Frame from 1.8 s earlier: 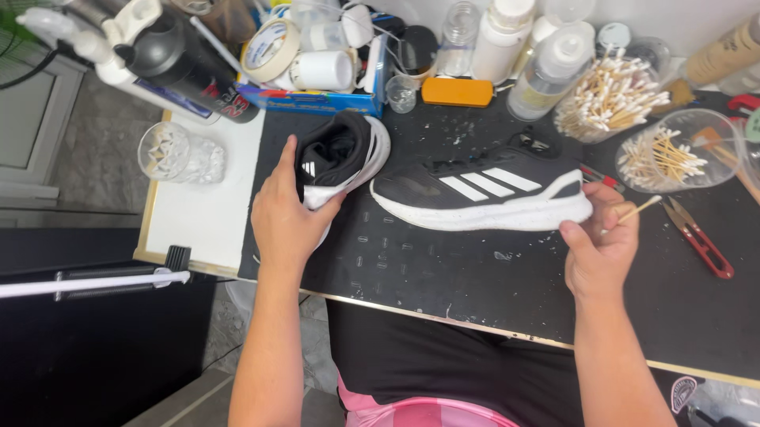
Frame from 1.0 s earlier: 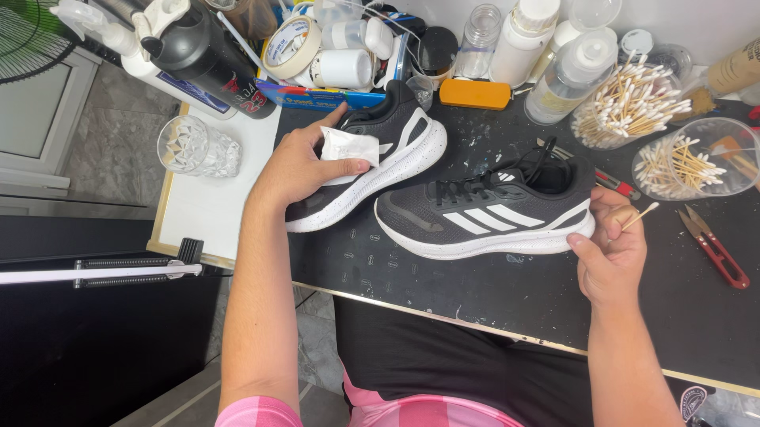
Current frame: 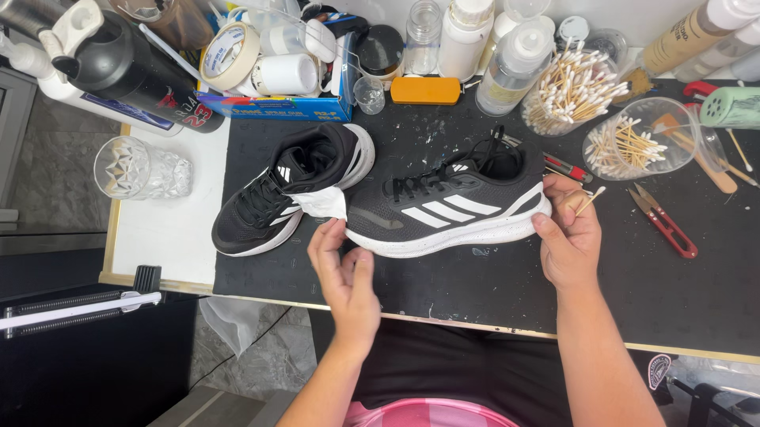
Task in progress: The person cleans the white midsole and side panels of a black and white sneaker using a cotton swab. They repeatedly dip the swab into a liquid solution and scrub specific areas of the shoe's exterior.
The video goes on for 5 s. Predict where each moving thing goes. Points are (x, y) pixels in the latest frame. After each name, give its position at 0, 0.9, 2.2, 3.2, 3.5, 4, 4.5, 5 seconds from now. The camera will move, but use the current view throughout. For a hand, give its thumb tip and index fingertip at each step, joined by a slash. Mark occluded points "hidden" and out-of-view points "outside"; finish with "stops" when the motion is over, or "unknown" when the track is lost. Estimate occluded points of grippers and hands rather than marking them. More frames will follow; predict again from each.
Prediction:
black sneaker with white stripes: (451, 205) (454, 248) (491, 246) (482, 212) (479, 211) stops
wooden cotton swab: (588, 200) (579, 194) (593, 207) (637, 213) (635, 211) (632, 201) (629, 215) (696, 152)
left hand: (372, 253)/(340, 220) (370, 217)/(347, 213) (468, 323)/(477, 218) (430, 261)/(374, 177) (429, 260)/(373, 175) (430, 256)/(373, 173) stops
right hand: (536, 220)/(565, 221) (579, 214)/(554, 230) (558, 232)/(563, 220) (574, 226)/(602, 217) (607, 213)/(597, 211) (610, 206)/(591, 205) (624, 217)/(591, 222) (677, 157)/(647, 152)

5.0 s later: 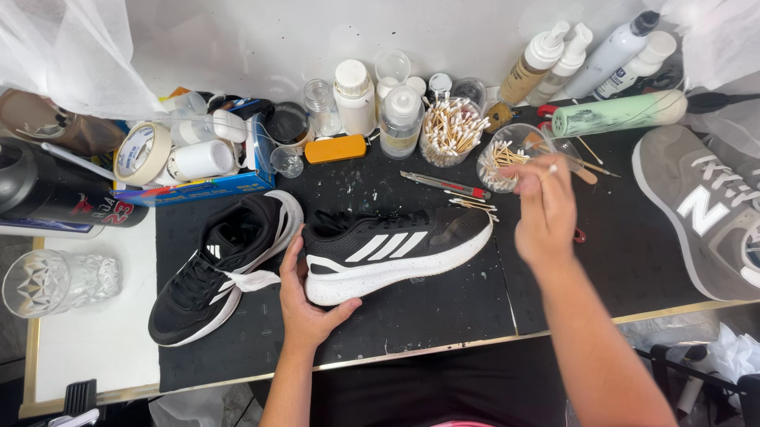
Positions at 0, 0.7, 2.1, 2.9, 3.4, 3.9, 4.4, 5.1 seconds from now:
wooden cotton swab: (540, 171) (489, 114) (486, 136) (508, 151) (519, 158) (438, 109) (430, 98) (480, 250)
left hand: (362, 301)/(300, 238) (367, 299)/(336, 252) (365, 297)/(335, 251) (364, 297)/(333, 251) (363, 298)/(333, 253) (365, 298)/(334, 253) (365, 298)/(335, 253) (395, 291)/(372, 252)
right hand: (529, 178)/(510, 176) (482, 118)/(491, 97) (462, 147)/(468, 135) (525, 169)/(535, 155) (522, 170)/(529, 157) (432, 110)/(438, 107) (423, 99)/(430, 98) (482, 252)/(485, 246)

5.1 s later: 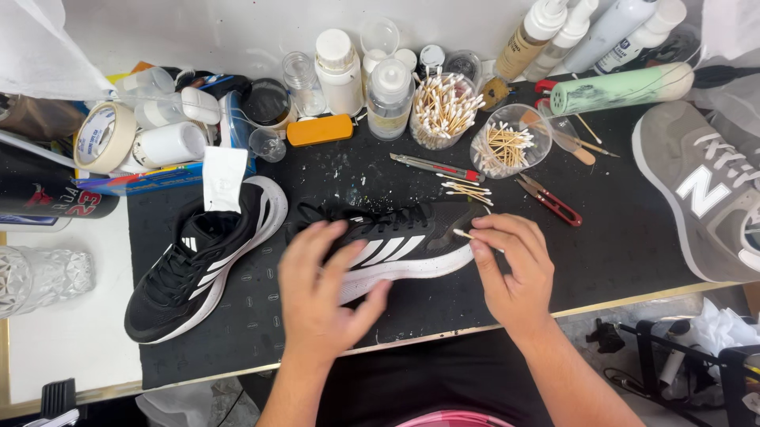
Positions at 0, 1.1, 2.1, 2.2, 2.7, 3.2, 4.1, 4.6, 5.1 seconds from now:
wooden cotton swab: (471, 237) (487, 248) (482, 252) (481, 252) (487, 249) (487, 249) (485, 250) (478, 254) (477, 255)
left hand: (382, 281)/(357, 242) (466, 276)/(433, 208) stops
right hand: (474, 239)/(477, 232) (478, 247)/(483, 241) (473, 250)/(478, 246) (473, 250)/(477, 246) (477, 249)/(482, 246) (478, 247)/(485, 244) (476, 247)/(483, 245) (472, 250)/(479, 248) (471, 251)/(478, 250)

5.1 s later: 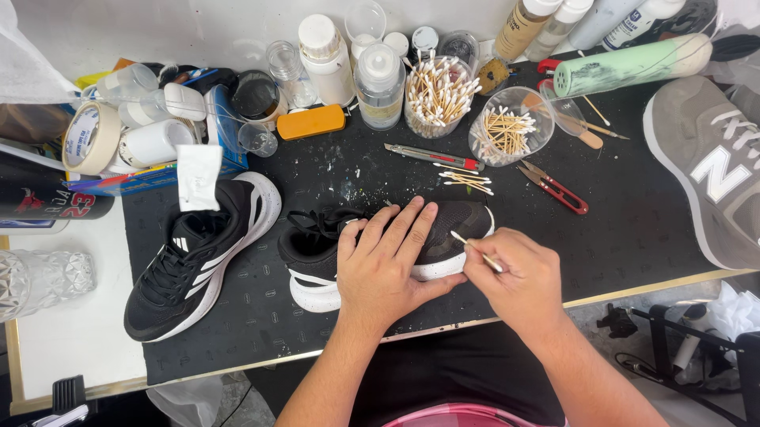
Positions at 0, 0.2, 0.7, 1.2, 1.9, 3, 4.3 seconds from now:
wooden cotton swab: (475, 250) (473, 253) (474, 255) (477, 252) hidden (506, 213) (512, 208)
right hand: (469, 247)/(476, 245) (467, 249)/(476, 247) (468, 248)/(478, 248) (470, 248)/(479, 246) (472, 263)/(480, 263) (462, 239)/(485, 195) (455, 229)/(497, 210)

